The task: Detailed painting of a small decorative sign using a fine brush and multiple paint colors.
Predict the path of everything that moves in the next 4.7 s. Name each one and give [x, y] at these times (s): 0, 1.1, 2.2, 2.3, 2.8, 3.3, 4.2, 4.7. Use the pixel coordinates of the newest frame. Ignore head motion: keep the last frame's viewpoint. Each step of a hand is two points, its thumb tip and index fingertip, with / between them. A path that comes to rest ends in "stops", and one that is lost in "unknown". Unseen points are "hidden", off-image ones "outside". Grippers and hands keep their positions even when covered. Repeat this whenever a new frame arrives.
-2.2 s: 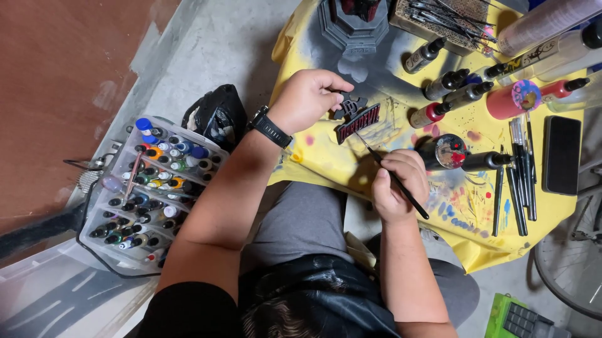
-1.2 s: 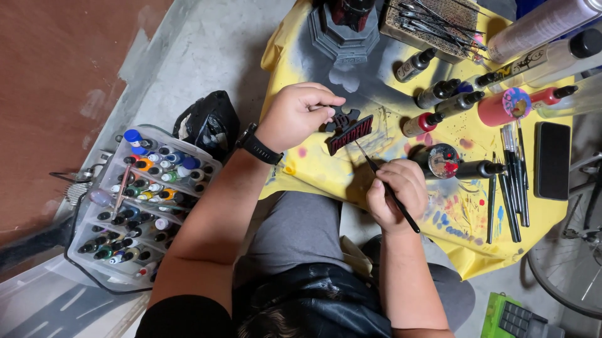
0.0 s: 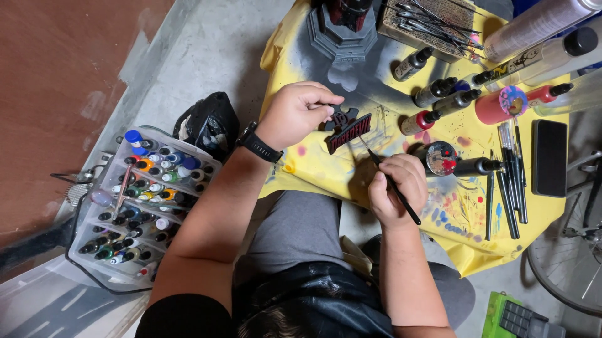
right hand: [379, 170]/[379, 166] [382, 168]/[384, 165] [383, 165]/[385, 162] [384, 165]/[385, 164] [385, 165]/[386, 163] [382, 165]/[383, 163] [385, 162]/[387, 163] [388, 160]/[389, 158]

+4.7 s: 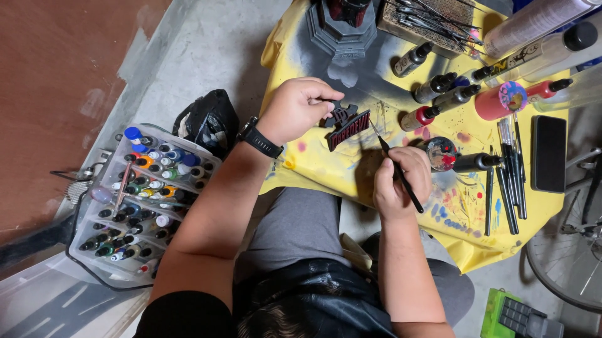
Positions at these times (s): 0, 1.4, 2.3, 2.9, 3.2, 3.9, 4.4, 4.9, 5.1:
black and red Daredevil sign: [346, 125] [351, 51] [342, 37] [259, 26] [228, 27] [207, 22] stops
fine black paintbrush: [396, 167] [445, 253] [459, 267] [464, 271] [460, 267] stops
left hand: [328, 105]/[342, 96] [339, 21]/[353, 18] [337, 3]/outside outside outside outside outside outside outside
right hand: [388, 156]/[389, 154] [437, 246]/[436, 243] [450, 260]/[451, 256] [453, 264]/[456, 262] [451, 260]/[453, 259] stops

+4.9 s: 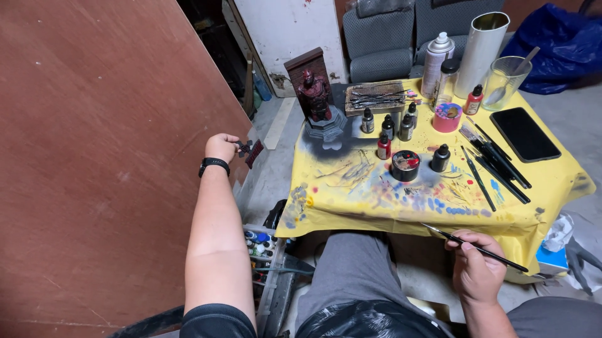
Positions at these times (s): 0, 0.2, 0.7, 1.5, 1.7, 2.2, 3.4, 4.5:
black and red Daredevil sign: [251, 152] [252, 152] [255, 149] [317, 126] [328, 124] [332, 123] stops
left hand: [233, 147]/[240, 141] [236, 145]/[242, 140] [239, 143]/[244, 137] [306, 116]/[313, 112] [317, 113]/[324, 110] [321, 114]/[326, 110] stops

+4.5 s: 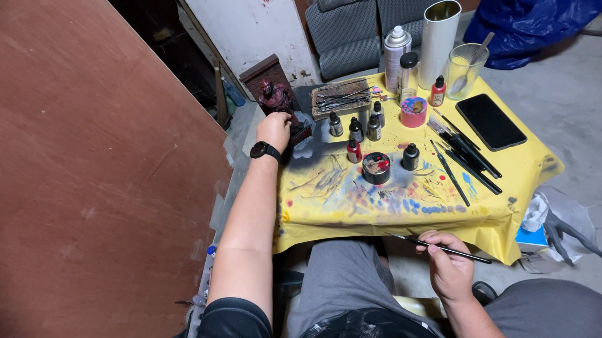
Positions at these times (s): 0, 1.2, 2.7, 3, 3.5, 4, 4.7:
black and red Daredevil sign: [298, 132] [314, 178] stops
fine black paintbrush: [441, 248] [447, 200] [417, 251] [410, 251] [411, 243] [423, 238] [451, 222]
red paint dropper bottle with white label: [354, 152] [354, 152] [385, 264] [378, 273] [374, 248] [377, 252] [364, 161]
black bottle cap: [353, 143] [353, 143] [393, 258] [384, 262] [387, 241] [395, 239] [426, 223]
left hand: [286, 122]/[290, 118] [317, 161]/[319, 158] [378, 268]/[386, 251] [376, 264]/[382, 273] [370, 253]/[375, 234] [373, 252]/[381, 242] [349, 164]/[357, 150]
right hand: [430, 246]/[428, 242] [432, 198]/[432, 191] [401, 259]/[408, 268] [397, 277]/[391, 264] [394, 251]/[390, 240] [405, 253]/[402, 237] [425, 232]/[427, 218]

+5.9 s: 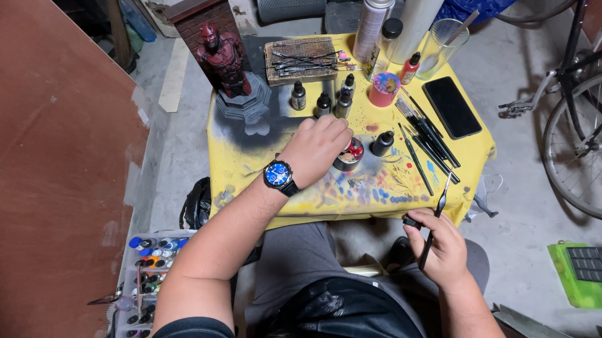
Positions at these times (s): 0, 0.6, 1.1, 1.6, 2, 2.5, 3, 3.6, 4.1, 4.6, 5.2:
fine black paintbrush: [435, 220] [433, 198] [406, 200] [413, 228] [417, 229] [412, 224] [406, 224] [444, 202] [416, 171] [408, 164] [392, 180]
red paint dropper bottle with white label: [345, 145] [334, 153] [356, 212] [375, 243] [372, 237] [373, 235] [364, 232] [301, 118] stops
black bottle cap: [411, 221] [405, 199] [380, 208] [396, 237] [395, 233] [393, 232] [386, 232] [303, 110] stops
left hand: [332, 142]/[347, 135] [337, 160]/[341, 143] [356, 215]/[364, 200] [375, 246]/[382, 233] [370, 244]/[375, 223] [372, 243]/[376, 221] [368, 237]/[372, 217] [307, 126]/[303, 111] [269, 151]/[278, 144] [276, 162]/[281, 154] [279, 167]/[283, 162]
right hand: [408, 228]/[413, 214] [401, 204]/[408, 194] [397, 212]/[379, 207] [396, 247]/[407, 236] [398, 247]/[396, 222] [391, 234]/[399, 232] [382, 239]/[383, 225] [436, 198]/[437, 194] [408, 164]/[405, 164] [400, 156]/[395, 158] [384, 176]/[381, 175]

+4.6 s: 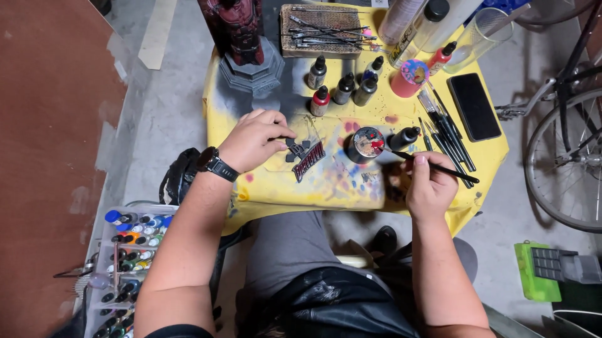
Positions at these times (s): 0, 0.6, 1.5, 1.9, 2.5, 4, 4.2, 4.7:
black and red Daredevil sign: [305, 157] [298, 165] [289, 170] [289, 170] [288, 170] [289, 170] stops
fine black paintbrush: [430, 164] [412, 180] [336, 176] [334, 176] [334, 175] [339, 176] [339, 175] [423, 183]
left hand: [285, 146]/[291, 137] [289, 152]/[293, 147] [288, 152]/[291, 150] [288, 152]/[290, 151] [288, 152]/[290, 151] [289, 153]/[290, 151] [289, 153]/[290, 151] [288, 153]/[296, 151]
right hand: [422, 155]/[416, 156] [404, 175]/[400, 173] [322, 168]/[324, 168] [321, 169]/[322, 169] [321, 169]/[322, 169] [326, 168]/[328, 169] [327, 167]/[328, 168] [415, 178]/[414, 176]

